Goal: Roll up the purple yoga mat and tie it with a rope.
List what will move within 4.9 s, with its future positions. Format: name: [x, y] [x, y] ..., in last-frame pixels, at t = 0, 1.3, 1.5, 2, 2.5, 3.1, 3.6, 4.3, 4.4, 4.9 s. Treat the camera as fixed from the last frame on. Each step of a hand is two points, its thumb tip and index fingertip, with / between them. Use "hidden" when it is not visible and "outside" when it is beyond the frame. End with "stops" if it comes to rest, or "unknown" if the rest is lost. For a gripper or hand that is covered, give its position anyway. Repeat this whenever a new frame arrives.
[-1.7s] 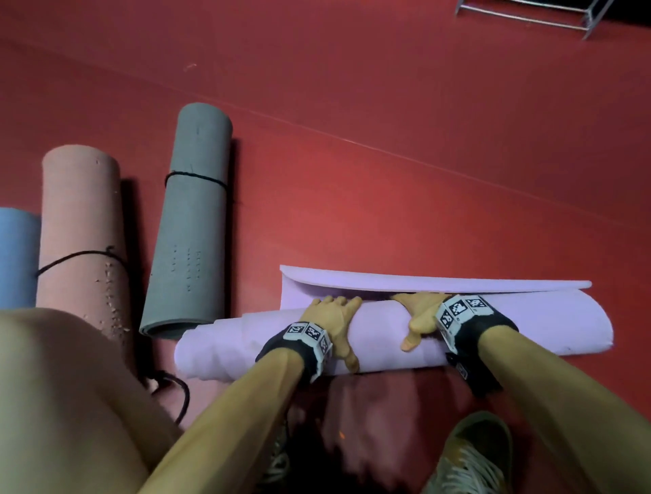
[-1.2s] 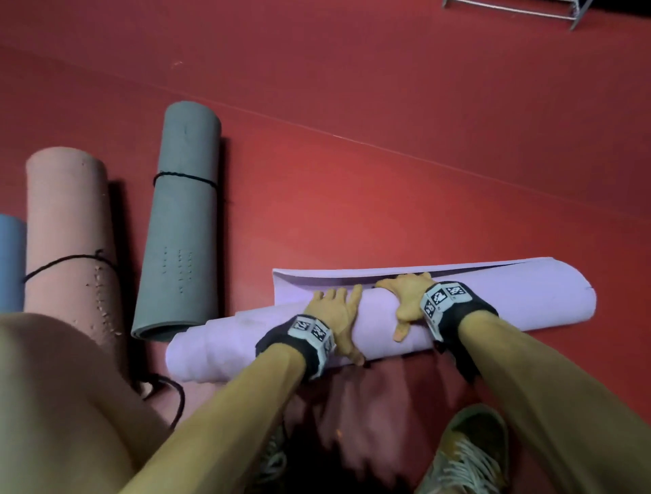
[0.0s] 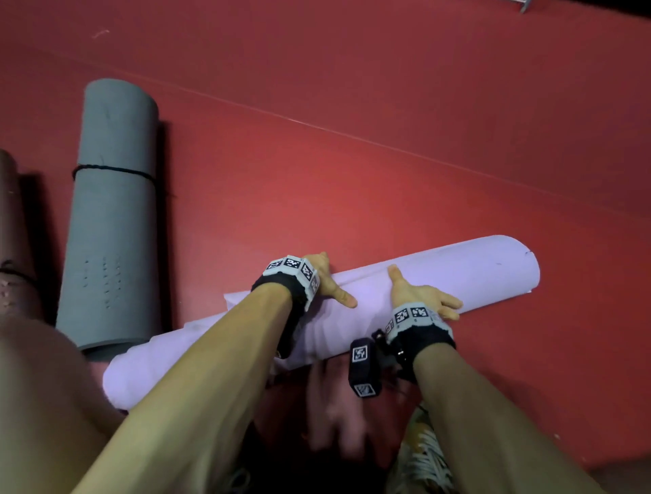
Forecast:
purple yoga mat: [341, 316] [12, 18] outside outside outside hidden outside outside outside outside

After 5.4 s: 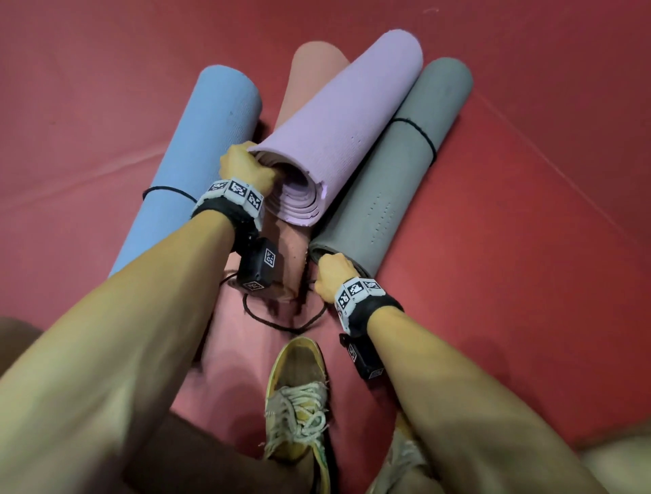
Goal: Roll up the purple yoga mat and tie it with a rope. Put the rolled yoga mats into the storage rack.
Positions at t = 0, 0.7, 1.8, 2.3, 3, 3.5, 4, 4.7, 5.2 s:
purple yoga mat: [343, 122] outside outside outside outside outside outside outside [386, 81]
black rope loop: [285, 314] [509, 164] outside outside outside [378, 95] [373, 61] outside [411, 6]
left hand: [278, 170]/[269, 163] outside outside outside outside unknown
right hand: [323, 282]/[326, 278] outside outside outside outside [416, 77]/[410, 56] [415, 25]/[410, 17] [369, 137]/[382, 85] [338, 268]/[341, 213]

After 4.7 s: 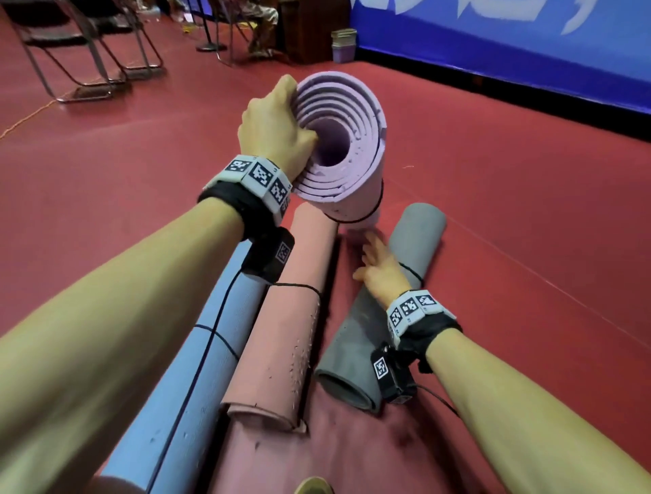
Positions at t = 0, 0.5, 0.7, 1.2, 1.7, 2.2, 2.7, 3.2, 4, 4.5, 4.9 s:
purple yoga mat: [346, 163] [362, 243] [370, 228] [377, 188] outside hidden hidden hidden hidden outside outside
gray yoga mat: [374, 306] [396, 296] [383, 296] [410, 256] [503, 130] outside hidden hidden hidden outside outside
black rope loop: [356, 219] [369, 208] [377, 181] [407, 78] outside hidden hidden hidden hidden outside outside
left hand: [312, 133]/[296, 112] [348, 236]/[347, 210] [357, 206]/[347, 189] [355, 172]/[341, 143] outside unknown
right hand: [355, 281]/[362, 242] [345, 395]/[344, 339] [341, 353]/[339, 314] [362, 270]/[382, 237] outside unknown

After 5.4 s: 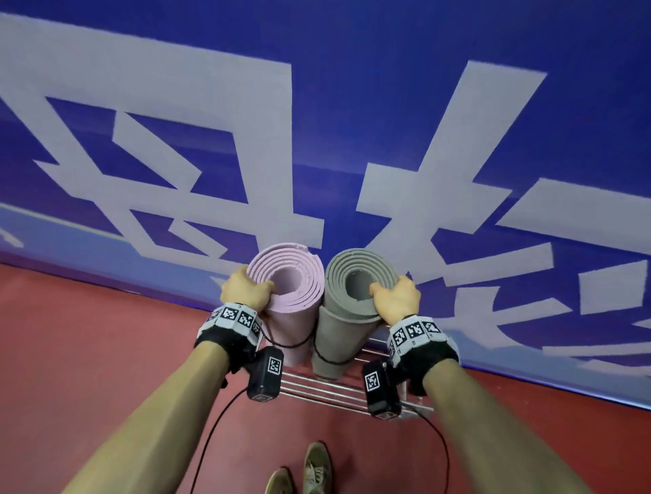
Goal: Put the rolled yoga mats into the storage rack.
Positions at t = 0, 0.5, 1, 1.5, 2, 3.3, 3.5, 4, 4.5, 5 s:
gray yoga mat: [348, 314] [327, 321] [323, 329] [321, 330] [319, 330] hidden hidden hidden hidden hidden
left hand: [272, 286]/[263, 277] [269, 321]/[258, 315] [275, 321]/[265, 314] [271, 328]/[259, 327] [268, 324]/[266, 336] unknown
right hand: [372, 286]/[384, 287] [336, 332]/[344, 342] [333, 344]/[336, 349] [327, 348]/[331, 352] [320, 347]/[328, 352] outside unknown

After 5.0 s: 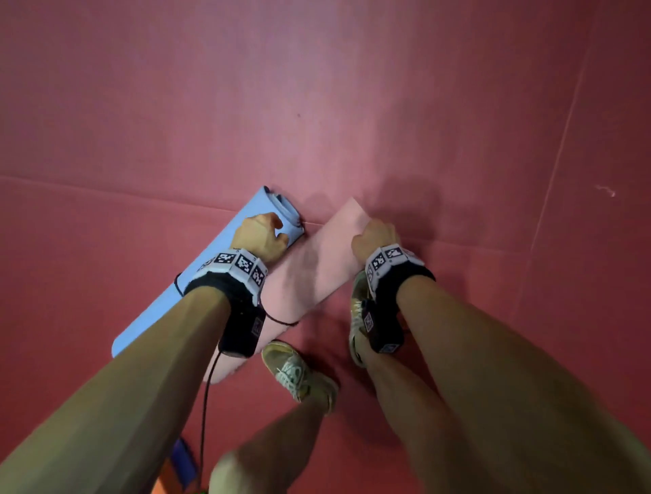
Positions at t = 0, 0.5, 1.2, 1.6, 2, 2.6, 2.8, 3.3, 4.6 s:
blue yoga mat: [193, 280] [237, 235] [202, 326] outside hidden hidden hidden hidden hidden
pink yoga mat: [295, 285] [296, 288] [295, 342] hidden hidden hidden hidden hidden hidden
left hand: [281, 235]/[278, 223] [285, 236]/[290, 214] [196, 324]/[218, 291] unknown
right hand: [360, 240]/[366, 241] [345, 235]/[373, 222] [274, 340]/[313, 330] unknown

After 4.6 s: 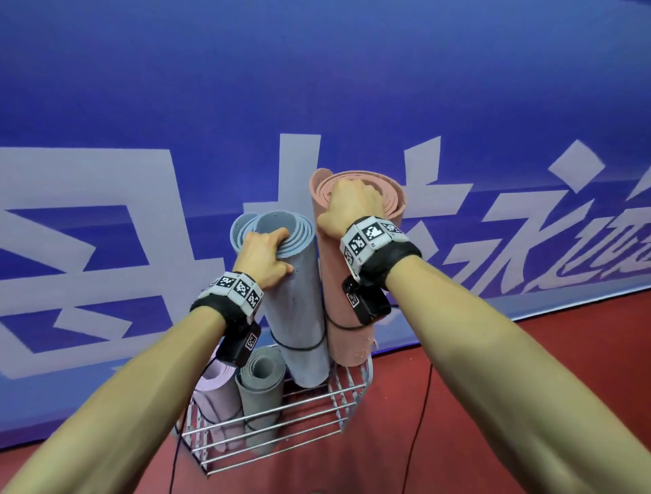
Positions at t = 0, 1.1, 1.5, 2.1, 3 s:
blue yoga mat: [292, 300] [289, 315] [286, 332] [286, 335] [297, 344]
pink yoga mat: [346, 270] [340, 304] [325, 319] [330, 322] [332, 344]
left hand: [292, 271]/[283, 252] [298, 315]/[290, 301] [294, 345]/[290, 327] [300, 349]/[297, 335] [287, 331]/[288, 331]
right hand: [329, 214]/[336, 212] [327, 291]/[337, 287] [310, 317]/[316, 309] [318, 318]/[325, 318] [327, 333]/[327, 338]

